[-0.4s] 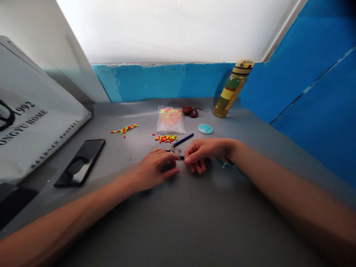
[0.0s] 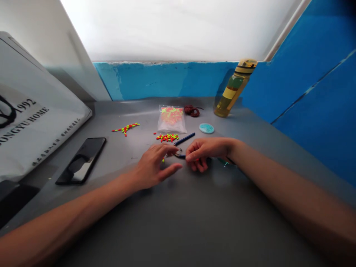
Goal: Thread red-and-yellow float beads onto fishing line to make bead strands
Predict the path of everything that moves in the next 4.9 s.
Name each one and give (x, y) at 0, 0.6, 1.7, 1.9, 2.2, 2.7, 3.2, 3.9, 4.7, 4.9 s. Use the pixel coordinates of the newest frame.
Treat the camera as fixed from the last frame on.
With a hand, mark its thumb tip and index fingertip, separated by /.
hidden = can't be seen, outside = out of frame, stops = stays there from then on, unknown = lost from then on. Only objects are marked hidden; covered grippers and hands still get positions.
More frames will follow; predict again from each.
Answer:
fishing line with red-and-yellow beads: (164, 159) hidden hidden hidden (160, 152) (159, 151) (159, 155) (159, 157) (160, 159) (160, 156)
left hand: (177, 164)/(178, 155) (180, 164)/(180, 153) (172, 149)/(171, 153) (168, 145)/(167, 151) (164, 141)/(164, 146) (160, 138)/(161, 143) (163, 140)/(163, 138) (176, 159)/(176, 161) (169, 141)/(171, 145) (161, 139)/(171, 123)
right hand: (186, 162)/(190, 167) (186, 163)/(190, 167) (186, 161)/(190, 167) (186, 162)/(191, 168) (186, 162)/(191, 168) (187, 163)/(192, 168) (188, 164)/(192, 168) (186, 168)/(189, 170) (194, 178)/(195, 174) (195, 179)/(195, 175)

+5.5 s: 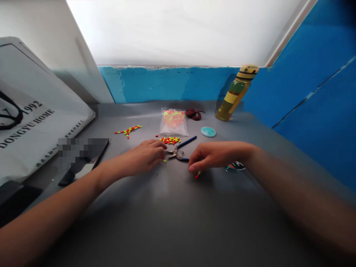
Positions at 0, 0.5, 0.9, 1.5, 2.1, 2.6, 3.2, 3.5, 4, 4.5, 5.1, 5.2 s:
fishing line with red-and-yellow beads: (198, 174) (171, 157) (173, 171) (160, 150) (162, 149) hidden hidden hidden hidden (164, 153) (192, 179) (191, 178)
left hand: (164, 158)/(164, 162) (171, 155)/(169, 157) (161, 147)/(161, 149) (153, 152)/(163, 150) (180, 171)/(183, 173) (182, 168)/(185, 171) (181, 163)/(182, 166) (182, 174)/(184, 175) (179, 160)/(177, 165) (167, 143)/(165, 147) (167, 143)/(175, 140) (162, 147)/(171, 141)
right hand: (189, 172)/(193, 175) (169, 161)/(175, 167) (174, 168)/(177, 175) (191, 175)/(190, 183) (189, 176)/(189, 183) (191, 177)/(190, 185) (192, 177)/(190, 185) (192, 177)/(191, 185) (192, 177)/(190, 185) (193, 180)/(193, 186) (195, 188)/(195, 186) (195, 188)/(195, 186)

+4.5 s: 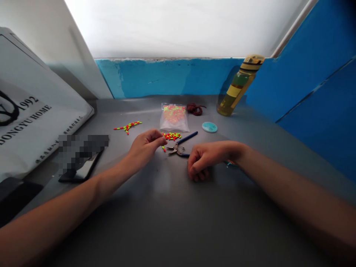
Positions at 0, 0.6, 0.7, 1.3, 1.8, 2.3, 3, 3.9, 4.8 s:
fishing line with red-and-yellow beads: (164, 149) (193, 175) (192, 174) (163, 151) (162, 148) (190, 175) (190, 164) (202, 169) (196, 169)
left hand: (167, 139)/(165, 143) (167, 138)/(175, 136) (162, 143)/(171, 137) (160, 148)/(161, 151) (160, 145)/(160, 147) (159, 144)/(161, 146) (169, 151)/(171, 152) (157, 144)/(160, 147) (183, 163)/(181, 164)
right hand: (194, 176)/(193, 182) (196, 184)/(196, 182) (196, 184)/(196, 182) (188, 179)/(190, 181) (189, 179)/(192, 182) (183, 174)/(191, 179) (170, 153)/(173, 158) (191, 165)/(192, 172) (187, 167)/(189, 171)

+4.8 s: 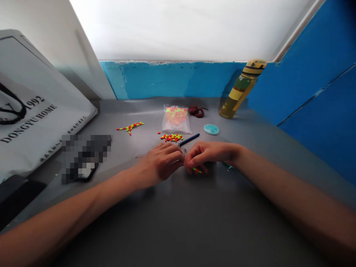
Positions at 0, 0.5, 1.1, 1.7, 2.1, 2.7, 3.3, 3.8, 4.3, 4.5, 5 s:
fishing line with red-and-yellow beads: (198, 171) (199, 171) (198, 172) (199, 171) (199, 172) (199, 173) (200, 174) (205, 178) (199, 185) stops
left hand: (185, 164)/(183, 166) (176, 150)/(175, 153) (168, 156)/(167, 160) (169, 163)/(169, 164) (184, 157)/(183, 159) (181, 157)/(177, 163) (162, 139)/(159, 142) (166, 134)/(167, 139) (157, 144)/(160, 145) (159, 154)/(164, 156) (166, 159)/(165, 161)
right hand: (190, 168)/(191, 173) (191, 168)/(192, 173) (191, 168)/(192, 173) (190, 169)/(191, 174) (191, 171)/(191, 175) (191, 172)/(191, 175) (194, 174)/(194, 178) (197, 183)/(197, 183) (188, 180)/(193, 182) (187, 178)/(192, 180) (176, 154)/(174, 156)

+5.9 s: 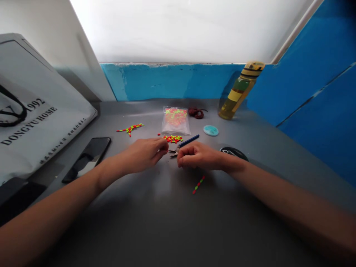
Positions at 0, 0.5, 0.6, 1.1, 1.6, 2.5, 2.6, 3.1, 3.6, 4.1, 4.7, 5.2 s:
fishing line with red-and-yellow beads: (199, 185) (195, 179) (195, 179) (195, 179) (195, 179) (196, 179) (196, 179) (196, 179) (194, 173) (196, 171) stops
left hand: (166, 153)/(165, 155) (159, 151)/(171, 150) (168, 152)/(175, 152) (174, 153)/(181, 155) (173, 154)/(182, 155) (174, 158)/(180, 160) (174, 158)/(179, 160) (176, 157)/(176, 160) (163, 140)/(163, 142) (165, 143)/(168, 136) (177, 159)/(179, 158) (177, 153)/(174, 157)
right hand: (179, 164)/(181, 169) (182, 163)/(183, 168) (181, 163)/(183, 168) (181, 165)/(182, 171) (182, 166)/(181, 171) (183, 168)/(182, 173) (184, 168)/(183, 173) (183, 167)/(183, 172) (185, 168)/(186, 173) (189, 165)/(189, 170) stops

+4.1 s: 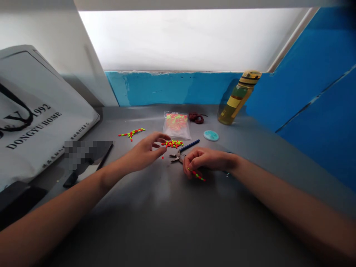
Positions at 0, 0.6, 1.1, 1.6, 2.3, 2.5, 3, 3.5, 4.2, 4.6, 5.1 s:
fishing line with red-and-yellow beads: (197, 176) (197, 176) (197, 176) (197, 177) (198, 177) (200, 179) (207, 187) (209, 192) (210, 192) (205, 200) (205, 199)
left hand: (166, 147)/(169, 141) (178, 164)/(180, 163) (178, 158)/(175, 161) (167, 138)/(163, 142) (152, 136)/(147, 140) (151, 136)/(146, 140) (157, 138)/(153, 141) (152, 137)/(147, 142) (154, 152)/(157, 149) (154, 160)/(156, 162) (165, 157)/(163, 161)
right hand: (190, 170)/(190, 175) (190, 169)/(191, 176) (190, 170)/(190, 177) (190, 173)/(191, 178) (193, 175)/(194, 181) (194, 177)/(195, 181) (200, 186)/(200, 191) (203, 195)/(200, 197) (201, 199)/(201, 197) (196, 199)/(196, 198) (174, 154)/(171, 157)

